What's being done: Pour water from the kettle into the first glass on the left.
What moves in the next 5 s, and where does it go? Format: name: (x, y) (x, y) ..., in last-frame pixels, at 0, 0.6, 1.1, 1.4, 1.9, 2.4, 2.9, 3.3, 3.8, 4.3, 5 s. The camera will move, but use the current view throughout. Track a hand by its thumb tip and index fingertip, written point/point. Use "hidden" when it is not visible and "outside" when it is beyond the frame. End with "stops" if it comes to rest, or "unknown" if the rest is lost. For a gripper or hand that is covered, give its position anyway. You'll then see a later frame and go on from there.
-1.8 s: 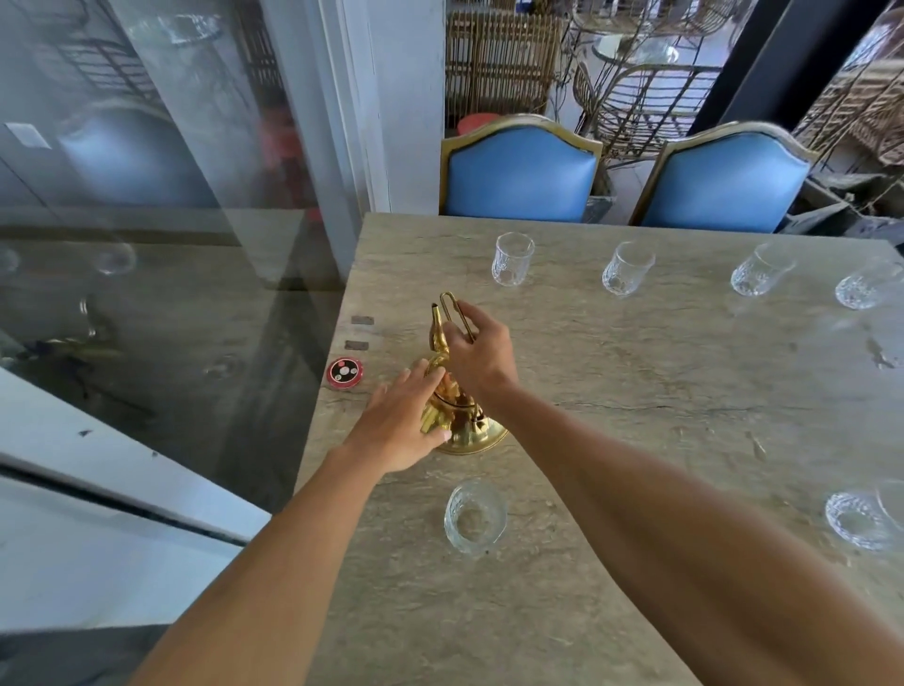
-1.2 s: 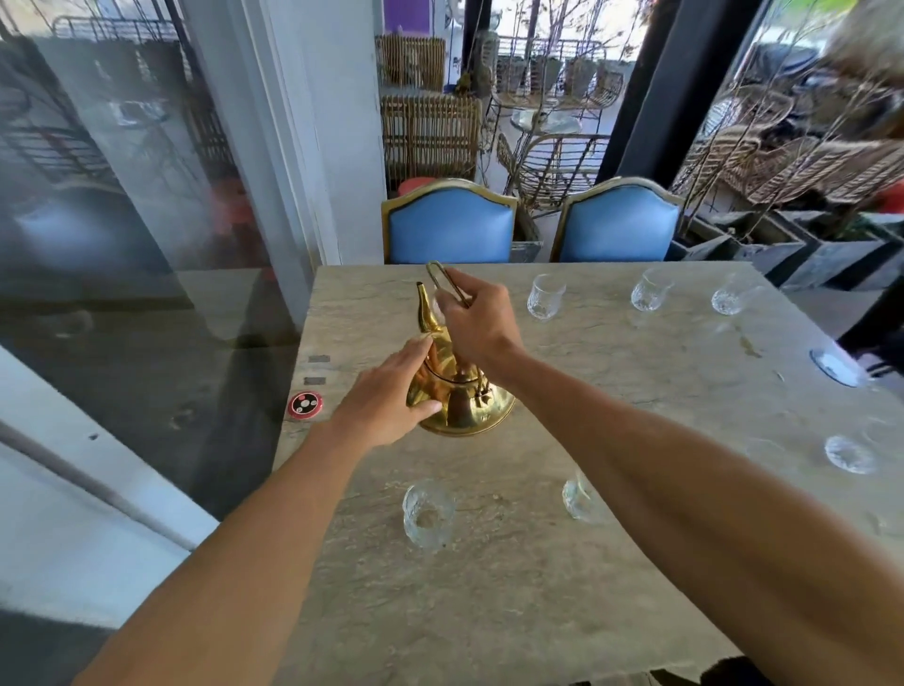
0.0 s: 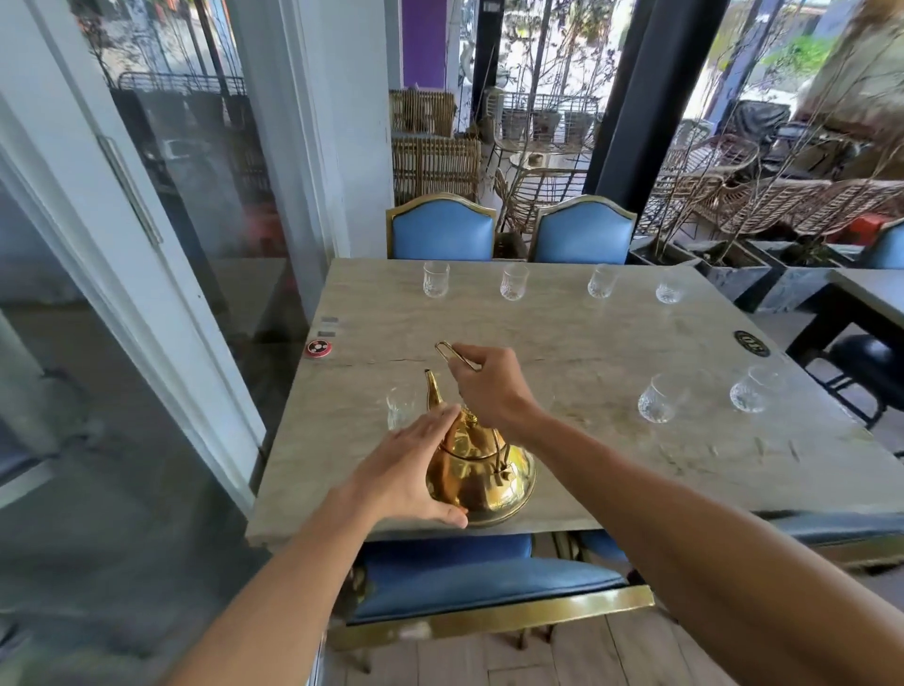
golden kettle: (477, 467) (446, 460) (447, 458) (448, 457) (452, 459) (456, 459) (457, 458) stops
left hand: (469, 524)/(459, 397) (438, 507)/(430, 401) (434, 516)/(424, 404) (434, 514)/(428, 406) (433, 516)/(431, 411) (437, 512)/(433, 412) (437, 508)/(434, 409) (439, 505)/(436, 404) stops
right hand: (458, 356)/(455, 340) (418, 363)/(413, 366) (411, 364)/(406, 370) (412, 366)/(413, 373) (420, 372)/(418, 376) stops

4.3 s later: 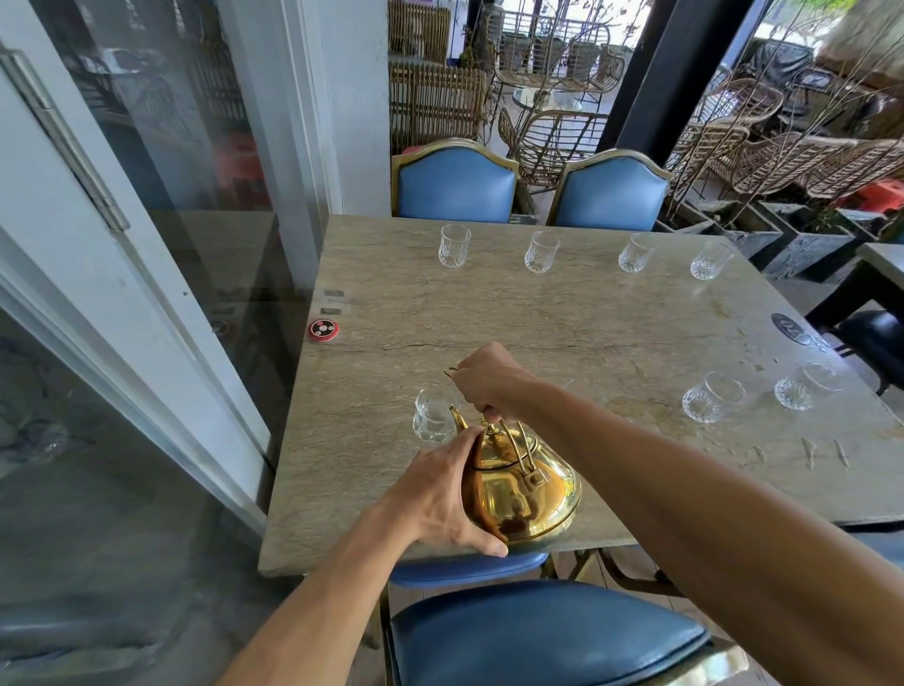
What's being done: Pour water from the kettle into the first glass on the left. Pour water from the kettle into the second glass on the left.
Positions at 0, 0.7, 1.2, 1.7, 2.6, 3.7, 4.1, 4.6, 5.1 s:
golden kettle: (518, 487) (520, 486) (530, 483) (617, 499) (687, 468) (698, 467) (702, 467) stops
left hand: (508, 556)/(487, 422) (509, 556)/(489, 423) (520, 547)/(501, 418) (595, 558)/(590, 426) (684, 524)/(644, 413) (693, 522)/(652, 417) (698, 525)/(650, 418) (703, 523)/(653, 417) (707, 524)/(653, 418)
right hand: (475, 384)/(465, 389) (473, 381)/(463, 389) (496, 368)/(484, 380) (600, 372)/(587, 378) (640, 370)/(625, 375) (646, 373)/(642, 381) stops

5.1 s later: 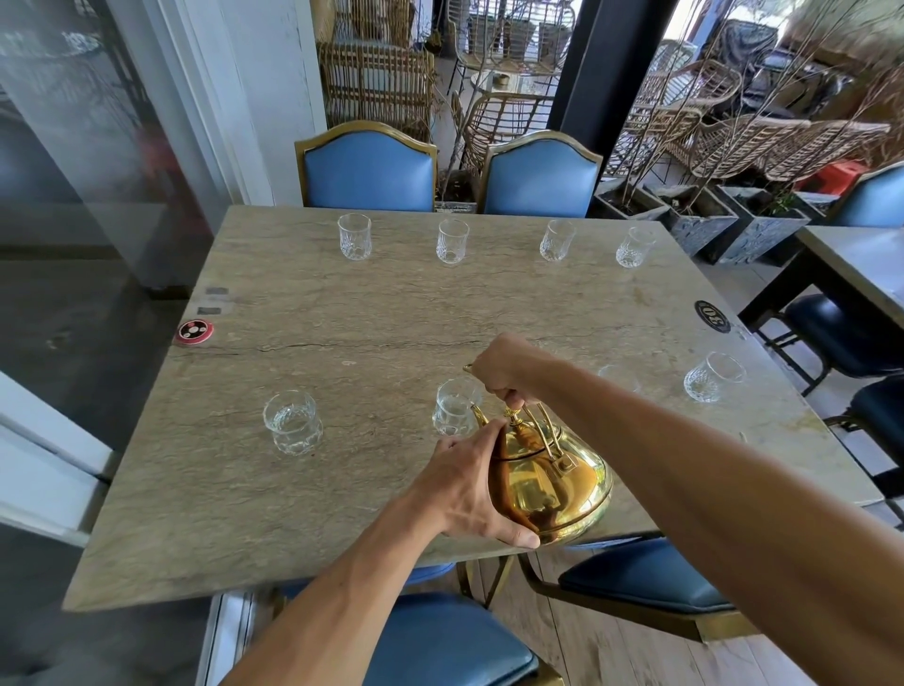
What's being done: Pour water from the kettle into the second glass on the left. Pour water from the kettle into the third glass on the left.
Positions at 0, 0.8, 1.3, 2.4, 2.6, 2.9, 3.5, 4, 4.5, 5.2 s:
golden kettle: (548, 478) (550, 478) (543, 477) (679, 487) (706, 480) (721, 467) (725, 444) stops
left hand: (538, 544)/(509, 423) (541, 539)/(515, 418) (535, 539)/(510, 414) (654, 541)/(653, 416) (688, 533)/(676, 415) (716, 519)/(688, 409) (723, 498)/(679, 398) (728, 493)/(682, 397) stops
right hand: (498, 376)/(487, 380) (507, 376)/(494, 381) (503, 363)/(485, 356) (679, 373)/(665, 368) (689, 367)/(670, 370) (687, 364)/(668, 369) (669, 351)/(678, 360) (671, 353)/(672, 361) stops

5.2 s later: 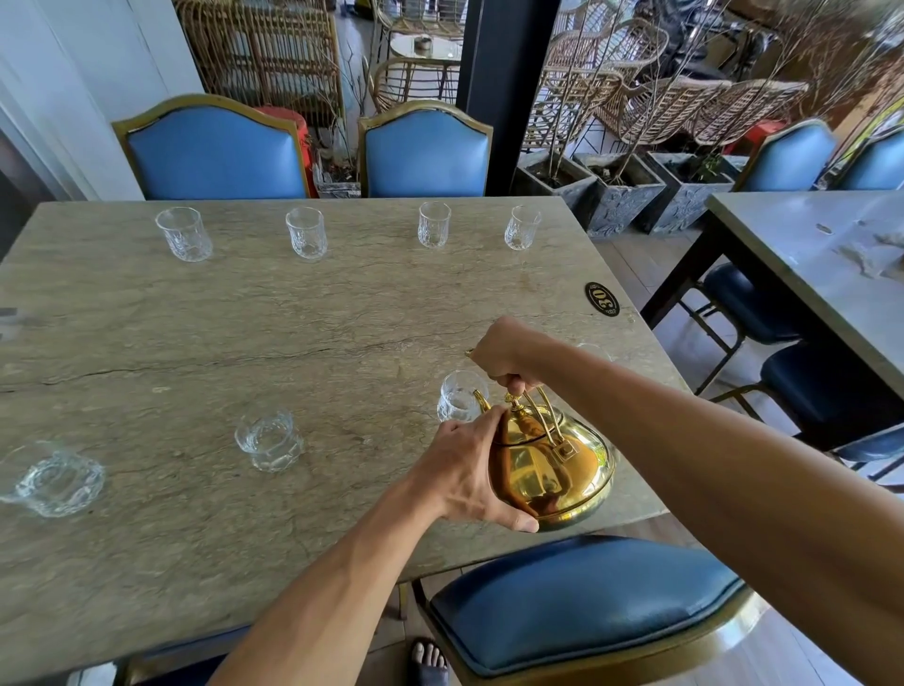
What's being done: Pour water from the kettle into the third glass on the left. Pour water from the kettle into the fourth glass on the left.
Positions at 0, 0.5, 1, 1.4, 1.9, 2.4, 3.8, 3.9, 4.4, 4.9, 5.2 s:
golden kettle: (549, 465) (551, 463) (554, 468) (552, 474) (562, 476) (630, 484) (715, 421) (716, 419) (715, 412) stops
left hand: (536, 527)/(513, 411) (541, 529)/(517, 414) (546, 533)/(518, 420) (542, 539)/(521, 422) (544, 540)/(531, 408) (587, 555)/(621, 394) (706, 484)/(675, 373) (709, 483)/(676, 371) (711, 474)/(673, 373) (708, 468)/(672, 371) (705, 467)/(672, 372)
right hand: (497, 365)/(489, 373) (499, 362)/(491, 375) (503, 366)/(494, 377) (506, 367)/(503, 378) (529, 355)/(524, 349) (612, 353)/(615, 329) (652, 332)/(653, 341) (650, 330)/(654, 337) (638, 330)/(657, 332) stops

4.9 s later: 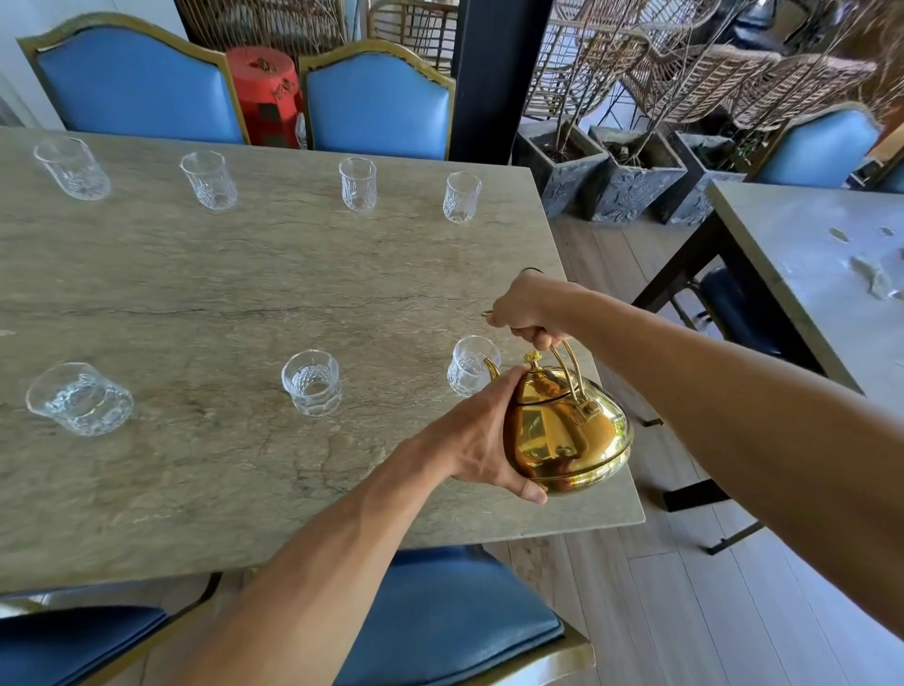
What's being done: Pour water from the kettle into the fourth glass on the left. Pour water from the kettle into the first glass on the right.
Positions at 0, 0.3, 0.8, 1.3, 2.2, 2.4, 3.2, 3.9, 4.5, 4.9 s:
golden kettle: (566, 429) (566, 429) (569, 429) (572, 432) (559, 440) (562, 446) (602, 324) (614, 257) (601, 256) (581, 216)
left hand: (541, 500)/(539, 379) (539, 498)/(539, 380) (542, 499)/(541, 380) (546, 502)/(544, 380) (532, 514)/(538, 377) (527, 515)/(545, 374) (554, 393)/(593, 241) (577, 329)/(595, 188) (571, 311)/(574, 196) (568, 269)/(551, 171)
right hand: (499, 322)/(515, 327) (500, 323)/(514, 327) (504, 322)/(515, 327) (506, 322)/(517, 329) (512, 325)/(517, 336) (530, 318)/(534, 327) (594, 169)/(589, 178) (609, 121)/(589, 110) (591, 145)/(575, 134) (552, 129)/(536, 121)

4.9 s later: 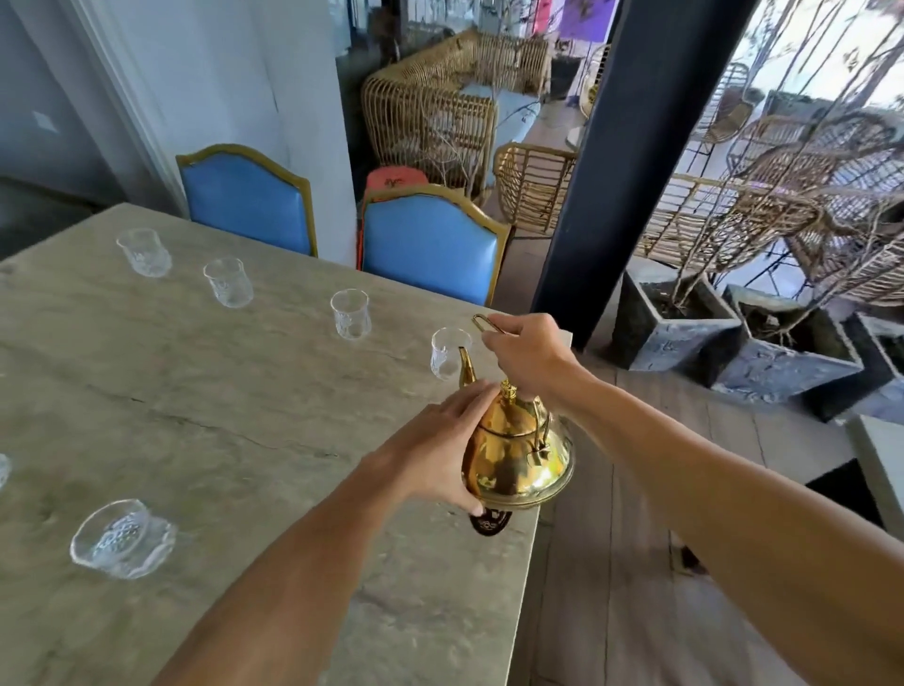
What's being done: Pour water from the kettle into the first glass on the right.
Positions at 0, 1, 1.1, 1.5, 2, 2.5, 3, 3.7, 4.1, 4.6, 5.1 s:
golden kettle: (516, 448) (520, 392) (521, 390) (521, 382) (526, 380) (522, 376) (523, 377) (524, 376) (522, 377) (517, 382) (485, 392)
left hand: (485, 513)/(499, 375) (501, 452)/(496, 343) (502, 448)/(495, 340) (504, 441)/(496, 340) (508, 438)/(501, 341) (506, 433)/(498, 343) (507, 432)/(498, 344) (506, 432)/(499, 344) (505, 433)/(498, 343) (497, 440)/(494, 332) (454, 462)/(464, 324)
right hand: (491, 331)/(485, 314) (482, 305)/(478, 309) (479, 304)/(473, 308) (470, 299)/(470, 302) (471, 298)/(472, 301) (466, 296)/(464, 300) (464, 297)/(465, 302) (464, 298)/(466, 304) (464, 296)/(465, 304) (474, 294)/(476, 296) (448, 289)/(442, 282)

